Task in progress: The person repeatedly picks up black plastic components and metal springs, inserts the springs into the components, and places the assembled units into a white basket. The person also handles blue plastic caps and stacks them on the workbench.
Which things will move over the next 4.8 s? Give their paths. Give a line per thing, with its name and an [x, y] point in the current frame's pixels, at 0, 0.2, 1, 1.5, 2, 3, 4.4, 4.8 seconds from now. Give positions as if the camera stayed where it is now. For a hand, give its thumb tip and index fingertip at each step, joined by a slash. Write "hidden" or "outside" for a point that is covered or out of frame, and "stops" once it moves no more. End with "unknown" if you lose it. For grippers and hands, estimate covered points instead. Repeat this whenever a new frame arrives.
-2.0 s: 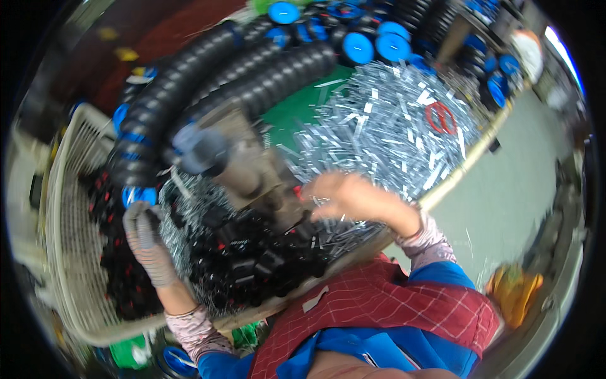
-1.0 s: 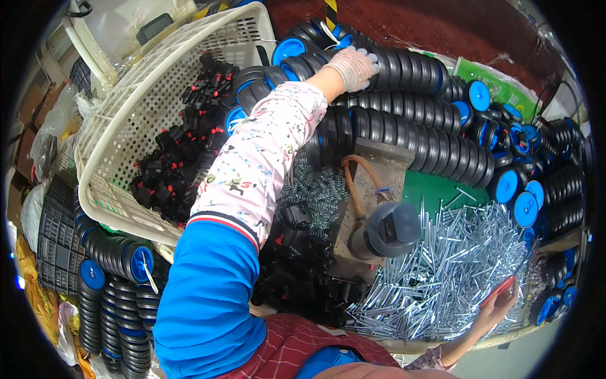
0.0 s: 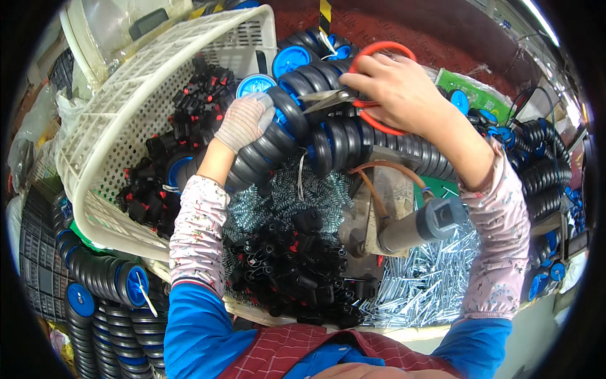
red-handled scissors: [365, 90] [320, 83] [365, 84] [464, 243] [455, 252] [406, 120] [462, 172] [493, 268]
bundle of black and blue wheels: [275, 123] [268, 135] [253, 159] [244, 202] stops
bundle of black and blue wheels: [379, 140] [379, 140] [379, 140] [391, 144] [312, 111] [309, 134] [274, 142] [273, 134]
left hand: [271, 111]/[269, 106] [275, 110]/[275, 101] [258, 125]/[246, 125] [313, 141]/[315, 138] [215, 32]/[234, 21] [306, 155]/[312, 152] [172, 129]/[166, 120] [194, 138]/[195, 134]
right hand: [366, 100]/[356, 83] [329, 96]/[324, 91] [370, 88]/[364, 72] [452, 237]/[465, 225] [440, 245]/[453, 234] [413, 122]/[400, 106] [457, 163]/[462, 140] [495, 262]/[497, 259]

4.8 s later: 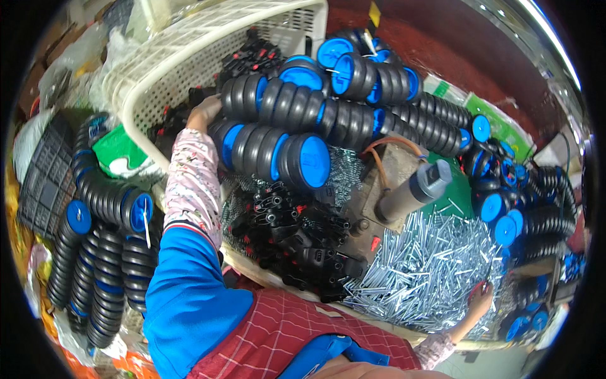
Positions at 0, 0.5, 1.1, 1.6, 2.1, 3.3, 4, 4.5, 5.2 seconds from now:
red-handled scissors: [480, 289] [489, 310] [484, 315] stops
white tie straps: hidden hidden hidden [212, 231] [214, 218] [269, 142] outside hidden hidden
left hand: [230, 98]/[231, 97] [228, 33]/[220, 30] outside [194, 228]/[196, 223] [214, 220]/[212, 212] [272, 125]/[284, 118] [326, 319]/[346, 312] [316, 203]/[329, 188] [325, 201]/[335, 187]
right hand: [483, 285]/[486, 283] [491, 308]/[497, 310] [449, 270]/[453, 261] [202, 140]/[203, 132] [197, 137]/[200, 133] outside outside [454, 258]/[455, 256] [422, 224]/[425, 218]

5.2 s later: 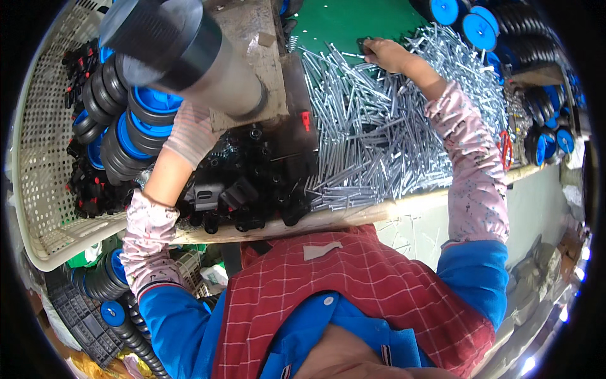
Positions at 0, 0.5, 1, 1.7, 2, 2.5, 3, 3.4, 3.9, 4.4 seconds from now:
black wheel with blue hub: [194, 106] [202, 120] [301, 187] [312, 210] [353, 180] [347, 117] [342, 89] [326, 101] [364, 92] hidden
black wheel with blue hub: hidden hidden [225, 84] [225, 84] [225, 84] [225, 84] [225, 84] [225, 84] [225, 84] [218, 110]
metal axle pin: hidden [386, 60] [346, 184] [319, 208] [326, 215] [335, 104] [326, 80] [297, 100] hidden hidden
black plastic wheel bracket: hidden hidden hidden hidden hidden [271, 163] [274, 113] [271, 109] [342, 106] hidden
left hand: [231, 111]/[234, 88] [192, 155]/[193, 135] [275, 205]/[273, 166] [278, 206]/[308, 185] [238, 209]/[214, 183] [286, 179]/[263, 157] [292, 119]/[286, 117] [287, 114]/[285, 116] [254, 132]/[247, 116] [207, 136]/[209, 111]
right hand: [372, 62]/[372, 53] [381, 65]/[384, 64] [350, 183]/[363, 152] [332, 265]/[315, 209] [361, 222]/[370, 174] [379, 134]/[367, 108] [361, 95]/[356, 84] [320, 115]/[329, 97] [374, 67]/[377, 61] [390, 54]/[394, 49]

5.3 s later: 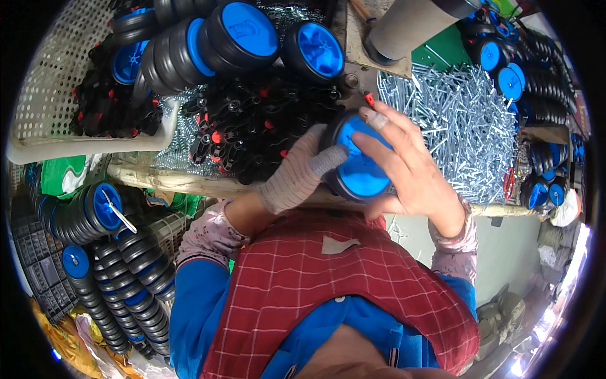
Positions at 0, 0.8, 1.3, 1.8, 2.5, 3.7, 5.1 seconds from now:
black wheel with blue hub: [360, 154] [383, 146] [421, 110] [405, 90] [413, 76] hidden hidden
black wheel with blue hub: [314, 51] [314, 51] [314, 51] [314, 51] [314, 51] [367, 123] [403, 92]
metal axle pin: hidden [375, 167] [428, 120] [376, 79] hidden hidden hidden
metal axle pin: hidden hidden hidden hidden hidden [378, 122] [375, 82]
black plastic wheel bracket: hidden hidden [358, 192] [345, 77] [395, 79] hidden hidden
left hand: [346, 147]/[347, 131] [301, 142]/[289, 114] [362, 223]/[370, 181] [363, 86]/[341, 81] [346, 104]/[346, 86] [358, 100]/[362, 94] [356, 87]/[350, 96]
right hand: [364, 207]/[357, 139] [406, 145]/[411, 131] [447, 126]/[436, 111] [404, 98]/[408, 90] [433, 60]/[429, 56] [375, 156]/[377, 98] [394, 102]/[402, 90]

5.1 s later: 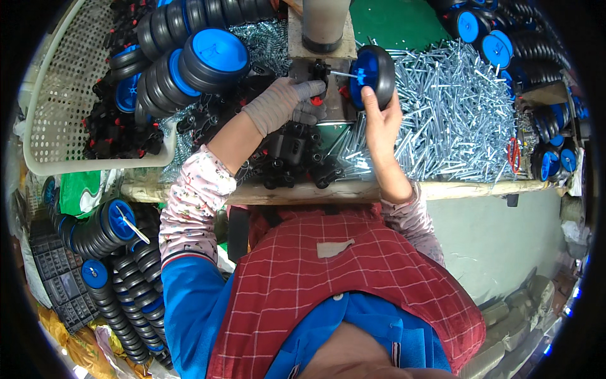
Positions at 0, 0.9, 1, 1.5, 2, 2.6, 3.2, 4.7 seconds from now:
black wheel with blue hub: [219, 53] [215, 52] [215, 50] [221, 54] [229, 56] [261, 98] [330, 145] [363, 66]
metal axle pin: hidden hidden hidden [410, 65] [380, 101] [342, 98] hidden hidden
left hand: [323, 82]/[324, 92] [218, 91]/[228, 60] [225, 84]/[231, 56] [228, 53]/[210, 33] [225, 57]/[209, 41] [236, 85]/[239, 73] [298, 121]/[325, 122] [285, 80]/[276, 59]
right hand: [365, 89]/[374, 77] [407, 56]/[399, 54] [409, 56]/[402, 54] [407, 70]/[406, 66] [387, 101]/[388, 94] [359, 95]/[363, 70] [348, 203]/[337, 141] [347, 93]/[367, 67]

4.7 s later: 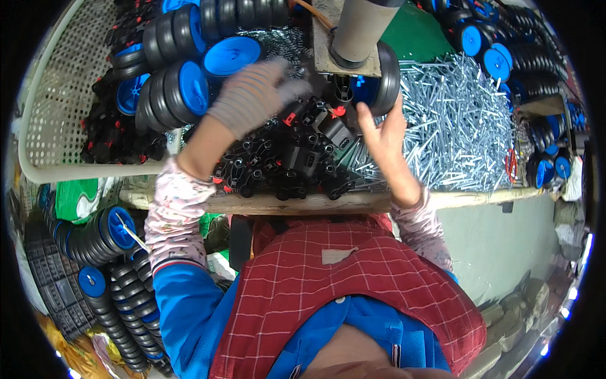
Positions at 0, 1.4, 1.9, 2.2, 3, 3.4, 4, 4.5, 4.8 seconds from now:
black wheel with blue hub: [232, 59] [327, 147] [356, 173] [370, 182] [414, 128] [401, 102] [406, 83] [380, 90] [364, 87]
metal axle pin: hidden [364, 119] [363, 166] [387, 174] [387, 154] [399, 113] [387, 72] [354, 85] hidden
black plastic wheel bracket: hidden hidden hidden hidden hidden [342, 123] [342, 109] [328, 89] [326, 90]
left hand: [299, 90]/[289, 68] [317, 171]/[325, 168] [348, 196]/[357, 193] [358, 196]/[369, 194] [302, 114]/[297, 86] [339, 133]/[327, 107] [356, 127]/[337, 107] [339, 90]/[335, 89] [336, 97]/[332, 92]
right hand: [359, 105]/[379, 80] [375, 123]/[374, 115] [398, 256]/[363, 156] [407, 250]/[389, 147] [422, 145]/[422, 132] [422, 114]/[414, 102] [418, 99]/[416, 86] [373, 102]/[381, 89] [349, 105]/[374, 74]

